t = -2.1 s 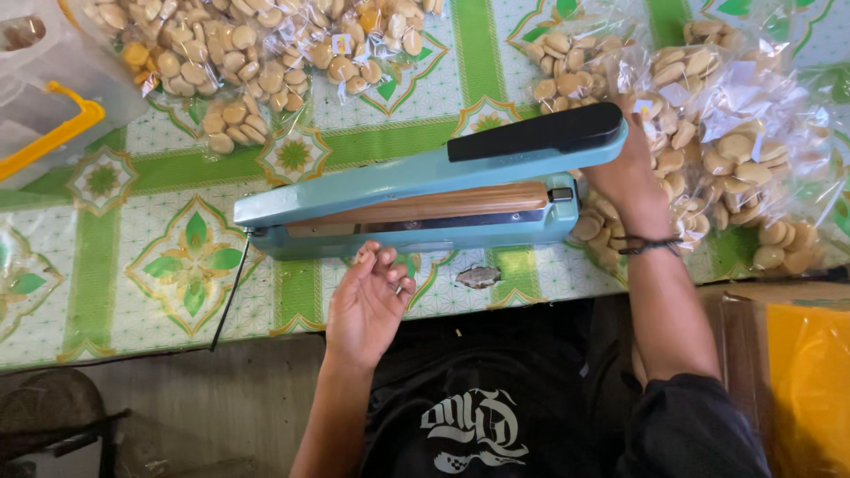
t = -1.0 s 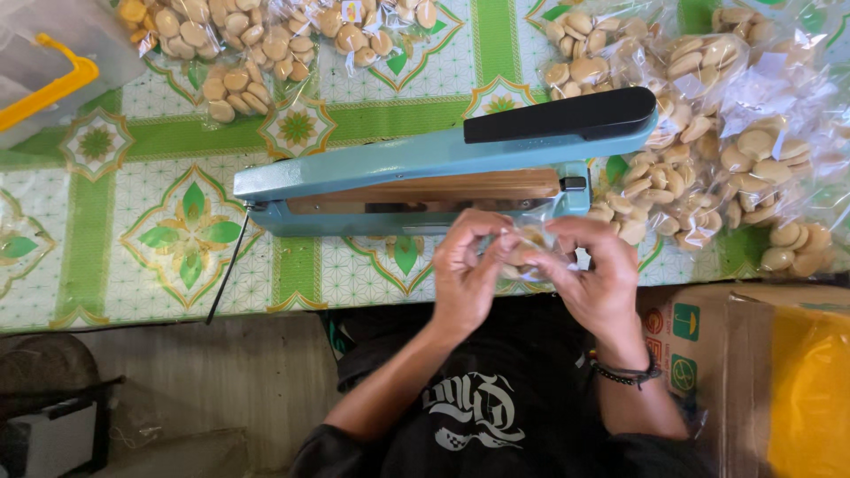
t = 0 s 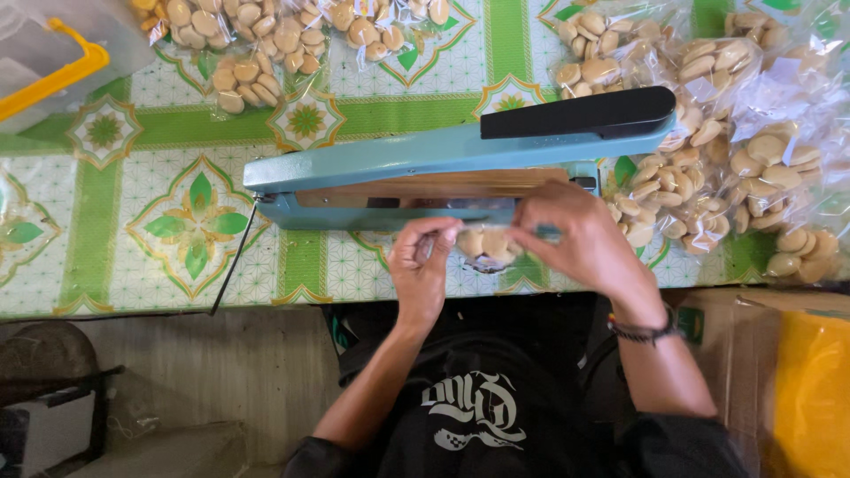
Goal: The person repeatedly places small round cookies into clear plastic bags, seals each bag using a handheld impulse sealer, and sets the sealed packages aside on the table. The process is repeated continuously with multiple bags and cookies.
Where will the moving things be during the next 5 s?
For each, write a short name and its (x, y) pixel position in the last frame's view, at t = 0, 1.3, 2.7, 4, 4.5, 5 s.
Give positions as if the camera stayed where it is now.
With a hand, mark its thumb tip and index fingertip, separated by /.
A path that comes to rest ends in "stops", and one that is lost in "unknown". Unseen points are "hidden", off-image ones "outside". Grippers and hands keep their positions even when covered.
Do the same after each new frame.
clear bag of round cookies: (486, 239) (425, 226) (428, 233) hidden hidden hidden
clear bag of round cookies: hidden hidden hidden (718, 65) (698, 173) (489, 262)
left hand: (450, 233)/(445, 225) (415, 231)/(425, 225) (428, 250)/(426, 227) (323, 239)/(293, 202) (523, 290)/(515, 244) (456, 249)/(456, 249)
right hand: (507, 235)/(521, 228) (548, 128)/(549, 116) (581, 94)/(601, 67) (661, 82)/(674, 88) (765, 163)/(734, 163) (530, 234)/(513, 229)

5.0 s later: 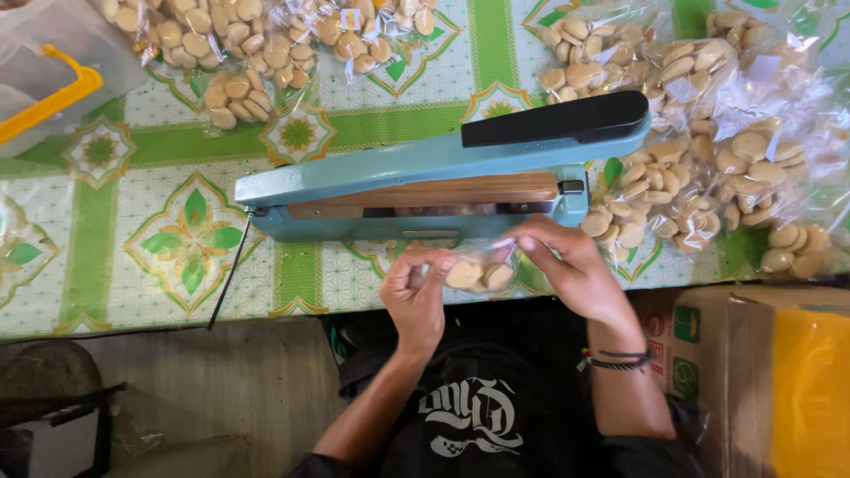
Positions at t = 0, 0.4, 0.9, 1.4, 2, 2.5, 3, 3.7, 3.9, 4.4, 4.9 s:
blue impulse sealer with black handle: (428, 186) (428, 186) (428, 186) (415, 198) (412, 197) (414, 196) (422, 184) stops
clear bag of round cookies: (478, 270) (454, 232) (401, 231) (394, 236) (393, 236) (395, 235) (427, 283) (203, 6) hidden hidden hidden
left hand: (446, 257)/(447, 257) (436, 238)/(427, 230) (394, 235)/(407, 242) (379, 235)/(395, 236) (379, 235)/(394, 235) (379, 236)/(395, 235) (433, 303)/(432, 264) (250, 245)/(219, 205) (284, 248)/(255, 214) (293, 251)/(272, 224) (301, 252)/(283, 228)
right hand: (518, 241)/(502, 236) (463, 170)/(467, 157) (673, 37)/(669, 32) (503, 144)/(523, 138) (503, 145)/(521, 139) (499, 125)/(523, 108) (427, 266)/(425, 247) (660, 153)/(661, 148) (613, 148)/(616, 135) (594, 149)/(604, 123) (709, 141)/(713, 132)

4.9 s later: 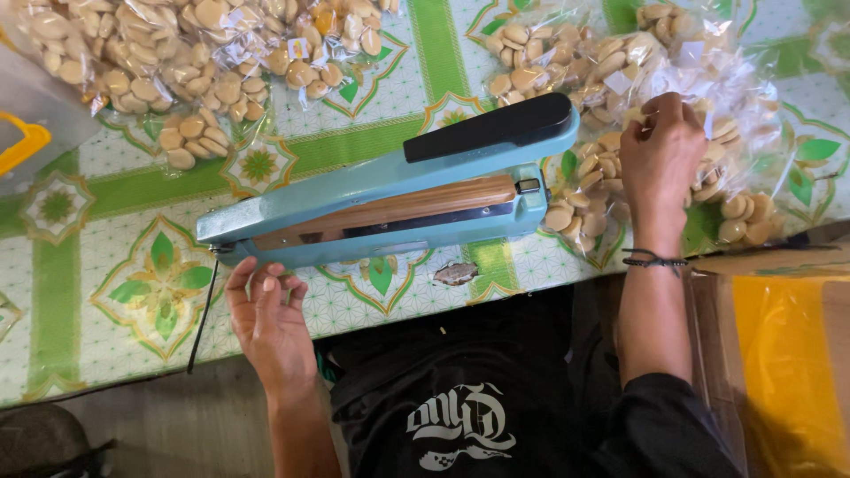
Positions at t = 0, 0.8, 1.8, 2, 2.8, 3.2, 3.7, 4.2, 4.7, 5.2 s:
blue impulse sealer with black handle: (380, 198) (380, 198) (380, 198) (380, 198) (360, 213) (377, 220) (380, 214) (379, 214) (372, 202) (372, 202)
clear bag of round cookies: (620, 62) (647, 63) (438, 319) (436, 293) (376, 245) (369, 252) (370, 249) (368, 249) (391, 258) (420, 342)
left hand: (268, 284)/(248, 263) (297, 290)/(286, 271) (469, 342)/(461, 291) (457, 311)/(458, 284) (386, 261)/(395, 248) (375, 261)/(387, 251) (375, 258)/(387, 246) (376, 258)/(387, 247) (408, 290)/(404, 262) (384, 301)/(381, 302)
right hand: (650, 125)/(652, 115) (707, 20)/(700, 24) (439, 333)/(411, 319) (427, 262)/(394, 249) (469, 91)/(461, 65) (452, 147)/(465, 132) (453, 142)/(465, 129) (451, 139)/(463, 127) (418, 222)/(412, 202) (437, 316)/(447, 308)

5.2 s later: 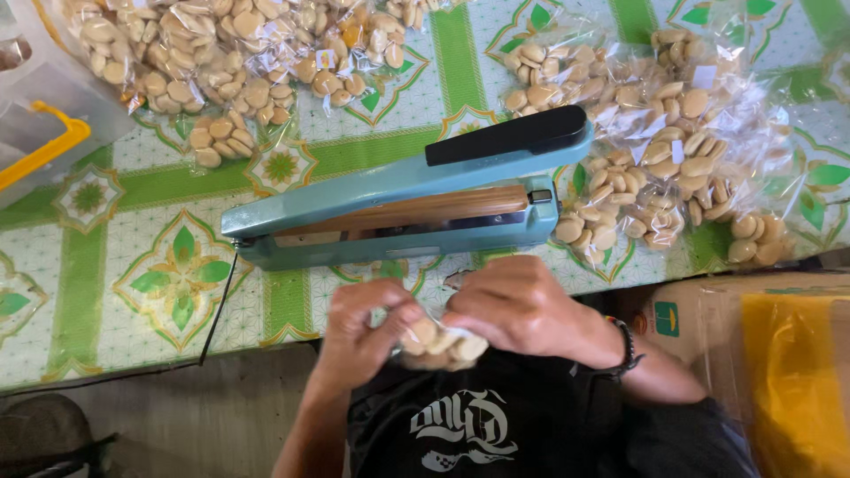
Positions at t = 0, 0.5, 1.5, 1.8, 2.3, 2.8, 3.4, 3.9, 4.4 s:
blue impulse sealer with black handle: (398, 206) (398, 206) (398, 206) (398, 206) (398, 206) (391, 222) (393, 221) (389, 220) (399, 204)
clear bag of round cookies: hidden hidden (459, 276) (445, 253) (438, 252) (389, 256) (390, 255) (390, 254) (399, 259)
left hand: (407, 299)/(404, 300) (310, 265)/(281, 229) (440, 276)/(443, 270) (405, 256)/(393, 248) (438, 266)/(435, 255) (382, 262)/(385, 255) (379, 259)/(386, 258) (378, 259)/(386, 256) (395, 283)/(394, 266)
right hand: (458, 315)/(468, 308) (634, 149)/(643, 143) (484, 256)/(483, 252) (456, 216)/(458, 209) (536, 132)/(540, 110) (518, 176)/(516, 157) (539, 198)/(524, 168) (544, 206)/(524, 165) (496, 226)/(492, 191)

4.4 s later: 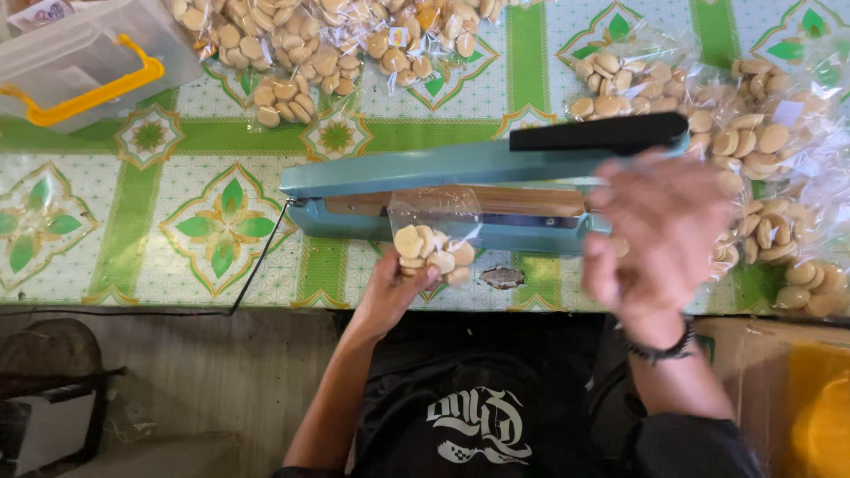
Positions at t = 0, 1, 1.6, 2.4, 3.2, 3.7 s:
blue impulse sealer with black handle: (460, 194) (460, 194) (460, 194) (458, 198) (444, 205) (448, 205)
clear bag of round cookies: (434, 246) hidden hidden (223, 95) stops
clear bag of round cookies: (602, 108) (602, 108) (669, 299) (424, 239) stops
left hand: (436, 269)/(435, 251) (327, 242)/(305, 196) (530, 333)/(527, 263) (410, 237)/(419, 237) (414, 245)/(421, 242) (416, 247)/(421, 242)
right hand: (581, 228)/(581, 191) (676, 143)/(680, 120) (697, 242)/(698, 243) (563, 169)/(582, 134) (562, 191)/(572, 165) (577, 166)/(588, 141)

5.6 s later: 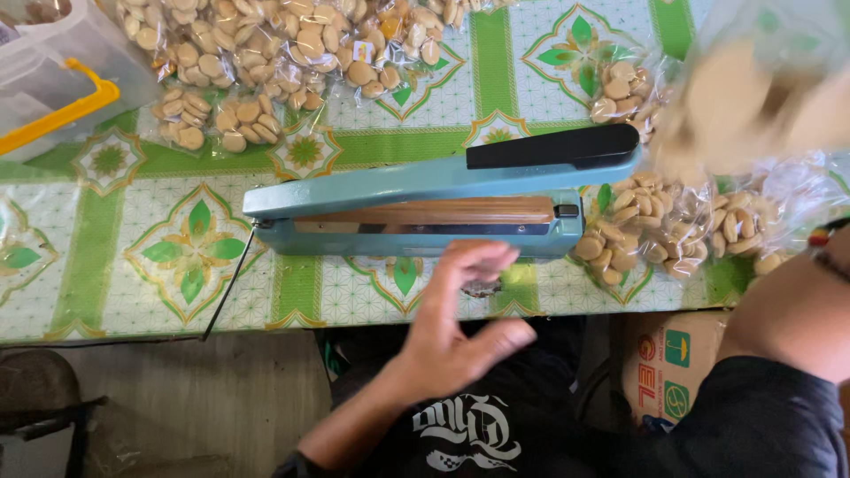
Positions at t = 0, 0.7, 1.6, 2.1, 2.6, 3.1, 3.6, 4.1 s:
blue impulse sealer with black handle: (425, 203) (425, 203) (418, 216) (422, 218) (420, 215) (419, 220) (434, 207) (434, 207)
clear bag of round cookies: hidden (448, 260) (401, 248) (400, 251) (399, 250) (401, 253) (438, 291) hidden
left hand: (518, 325)/(495, 251) (412, 243)/(398, 233) (401, 257)/(407, 249) (401, 256)/(404, 246) (399, 255)/(403, 245) (402, 259)/(404, 247) (444, 314)/(432, 263) (262, 250)/(239, 217)

